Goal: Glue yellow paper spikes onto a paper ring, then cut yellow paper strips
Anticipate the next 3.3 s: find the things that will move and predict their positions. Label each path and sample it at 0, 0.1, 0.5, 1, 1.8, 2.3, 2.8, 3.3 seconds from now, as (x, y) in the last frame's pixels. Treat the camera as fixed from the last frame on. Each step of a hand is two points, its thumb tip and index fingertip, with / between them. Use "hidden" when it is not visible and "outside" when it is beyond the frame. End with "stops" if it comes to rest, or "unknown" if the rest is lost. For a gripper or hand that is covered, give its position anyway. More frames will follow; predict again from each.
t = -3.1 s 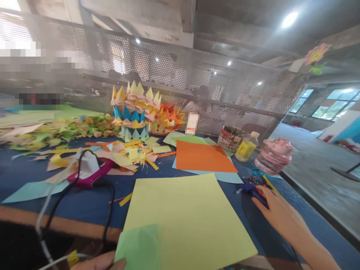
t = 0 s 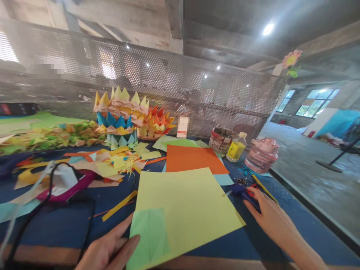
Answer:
small green paper square: hidden (149, 235) (150, 236) (150, 237) (150, 232) (151, 234) (155, 225) (155, 225)
dark blue glue gun: (245, 194) (250, 194) (243, 192) (254, 194) (256, 202) stops
right hand: (247, 199)/(246, 191) (250, 199)/(250, 189) (240, 196)/(244, 187) (251, 199)/(258, 193) (234, 232)/(231, 223) stops

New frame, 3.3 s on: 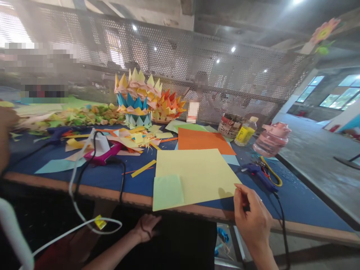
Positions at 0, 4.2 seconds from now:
yellow paper strip: (143, 168) (133, 153)
left hand: (159, 233)/(158, 224) (150, 169)/(149, 151)

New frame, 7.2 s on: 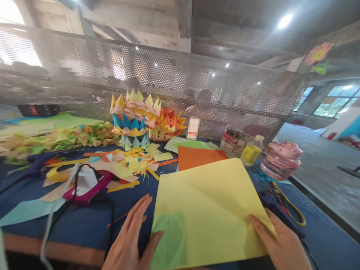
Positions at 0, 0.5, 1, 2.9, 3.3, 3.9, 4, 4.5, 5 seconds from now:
large yellow paper sheet: (207, 214) (215, 216) (217, 212) (203, 222) (203, 217) (203, 217) (202, 218) (200, 212) (200, 215)
small green paper square: (169, 240) (171, 239) (170, 239) (166, 250) (170, 252) (168, 253) (169, 253) (167, 249) (161, 247)
left hand: (155, 228)/(152, 201) (159, 223)/(151, 190) (164, 210)/(149, 185) (169, 229)/(172, 218) (175, 226)/(179, 215) (177, 229)/(180, 218) (177, 229)/(180, 220) (175, 230)/(178, 216) (172, 229)/(177, 221)
right hand: (251, 214)/(247, 210) (256, 218)/(252, 208) (261, 217)/(257, 204) (253, 212)/(258, 199) unknown

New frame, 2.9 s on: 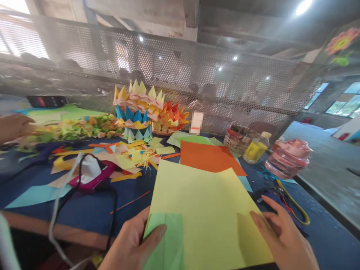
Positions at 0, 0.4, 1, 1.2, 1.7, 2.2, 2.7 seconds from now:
large yellow paper sheet: (204, 216) (204, 211) (204, 212) (203, 212) (202, 207) (200, 210) (200, 209)
left hand: (170, 220)/(173, 210) (176, 218)/(180, 208) (178, 221)/(181, 211) (177, 221)/(181, 212) (175, 221)/(179, 209) (173, 221)/(178, 213) (171, 219)/(179, 213)

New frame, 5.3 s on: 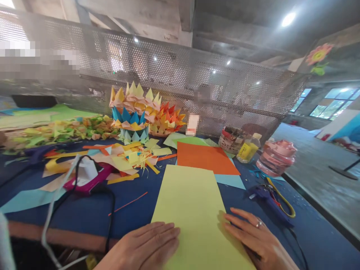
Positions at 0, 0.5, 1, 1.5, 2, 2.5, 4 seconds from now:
large yellow paper sheet: (194, 214) (195, 204) stops
right hand: (236, 239)/(223, 225) (226, 230)/(226, 205) (221, 212)/(229, 192) (220, 218)/(228, 197) (219, 219)/(227, 197) (219, 220)/(226, 199) (219, 219)/(224, 199)

